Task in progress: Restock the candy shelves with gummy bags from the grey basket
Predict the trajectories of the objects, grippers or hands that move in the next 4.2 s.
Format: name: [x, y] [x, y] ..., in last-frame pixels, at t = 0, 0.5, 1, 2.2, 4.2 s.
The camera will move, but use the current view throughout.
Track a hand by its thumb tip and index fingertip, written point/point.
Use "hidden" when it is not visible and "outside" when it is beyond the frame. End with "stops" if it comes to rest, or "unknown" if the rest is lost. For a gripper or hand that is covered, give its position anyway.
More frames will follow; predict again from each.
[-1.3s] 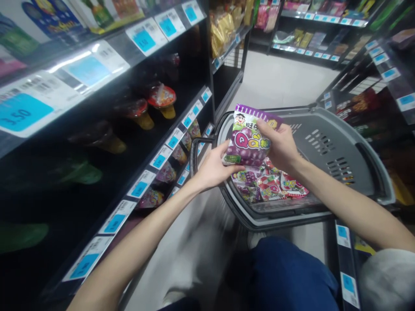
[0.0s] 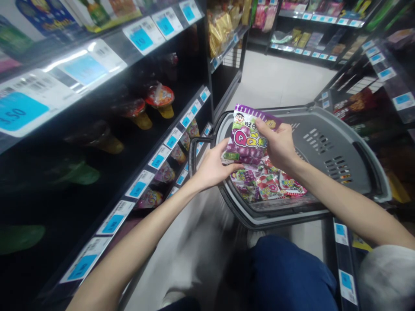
purple grape gummy bag: [250, 136] [250, 136] [250, 137] [251, 147] hidden
left hand: [244, 165]/[240, 142] [244, 165]/[240, 143] [244, 166]/[240, 143] [245, 172]/[251, 157] [241, 173]/[251, 142]
right hand: [255, 120]/[252, 125] [254, 120]/[253, 126] [254, 119]/[253, 125] [261, 125]/[238, 130] outside

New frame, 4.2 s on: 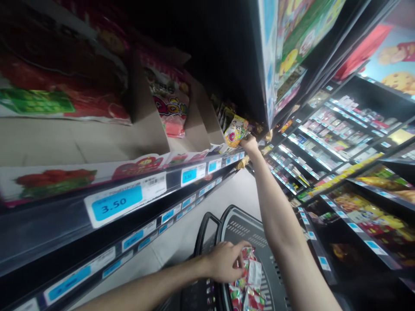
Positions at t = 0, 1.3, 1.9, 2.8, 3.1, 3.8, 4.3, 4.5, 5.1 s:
red strawberry gummy bag: hidden hidden [245, 260] [245, 260] [243, 261] [248, 234] [239, 241] stops
left hand: [240, 276]/[252, 247] [241, 276]/[252, 250] [238, 268]/[248, 261] [240, 277]/[243, 281] [241, 275]/[245, 279] [237, 232]/[233, 221] [234, 222]/[226, 220] stops
right hand: [239, 141]/[242, 137] [241, 144]/[238, 141] [250, 171]/[248, 161] [243, 278]/[237, 272] [240, 262]/[239, 259] [262, 237]/[258, 237] [238, 272]/[238, 261] [238, 273]/[239, 259] [235, 269]/[236, 260]

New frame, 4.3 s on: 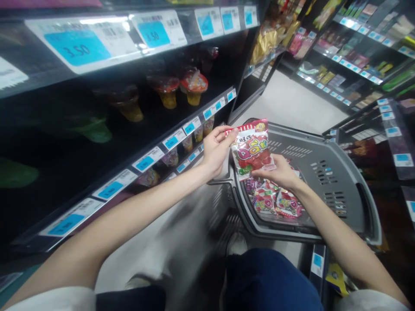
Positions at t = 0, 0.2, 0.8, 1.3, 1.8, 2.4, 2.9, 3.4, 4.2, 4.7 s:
red strawberry gummy bag: [252, 149] [252, 148] [251, 148] [252, 149] [251, 148] [252, 148] [253, 147] [253, 147] [237, 163] [237, 163]
left hand: [238, 129]/[232, 130] [237, 128]/[231, 130] [238, 127]/[231, 130] [238, 128]/[231, 130] [238, 128]/[231, 130] [238, 127]/[231, 131] [237, 130]/[230, 128] [241, 139]/[238, 134] [243, 138]/[232, 147] [239, 142]/[232, 147]
right hand: [250, 176]/[254, 168] [251, 176]/[254, 166] [248, 174]/[253, 167] [251, 177]/[253, 167] [251, 178]/[254, 167] [251, 178]/[253, 167] [254, 170]/[257, 164] [267, 163]/[263, 160] [247, 195]/[240, 199] [246, 194]/[240, 198]

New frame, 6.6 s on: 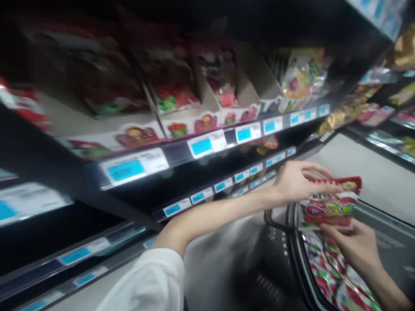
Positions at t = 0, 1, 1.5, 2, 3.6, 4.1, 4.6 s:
red strawberry gummy bag: [329, 202] [294, 116] [257, 27] [179, 68] hidden hidden hidden
red and white lychee gummy bag: hidden hidden hidden hidden [365, 304] [365, 304] [352, 296]
grey shopping basket: [357, 259] [357, 259] [357, 259] [357, 259] [357, 259] [386, 271] [369, 261]

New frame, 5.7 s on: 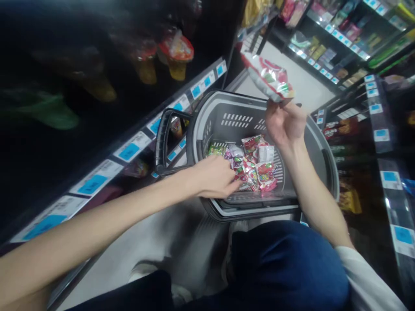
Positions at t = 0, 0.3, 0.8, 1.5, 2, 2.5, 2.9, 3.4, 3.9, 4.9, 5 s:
red and white lychee gummy bag: [253, 142] hidden [179, 97] [167, 116] [167, 118] [162, 123] [159, 125] [163, 119] [87, 157] [123, 97] [166, 92]
left hand: [240, 182]/[221, 183] [223, 175]/[222, 176] [186, 76]/[206, 82] [164, 71]/[192, 75] [160, 73]/[190, 76] [164, 74]/[193, 79] [167, 74]/[194, 82] [167, 75]/[193, 79] [191, 81]/[204, 85] unknown

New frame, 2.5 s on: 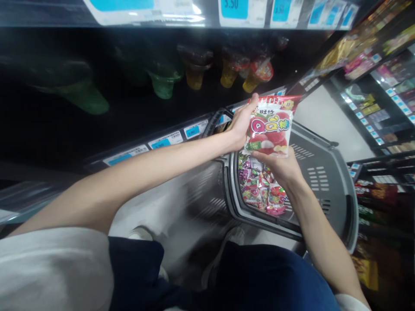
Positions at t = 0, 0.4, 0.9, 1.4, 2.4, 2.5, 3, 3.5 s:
red and white lychee gummy bag: [270, 126] [271, 127] [272, 124] [245, 133] [283, 108] [279, 108] [270, 122] [270, 123]
left hand: [254, 89]/[269, 98] [257, 89]/[269, 101] [255, 90]/[269, 98] [273, 101]/[284, 107] unknown
right hand: [252, 154]/[257, 140] [251, 155]/[257, 142] [255, 150]/[262, 143] [247, 165]/[240, 169] [281, 136]/[283, 139] [282, 132]/[284, 137] [253, 148]/[257, 142] [253, 150]/[259, 144]

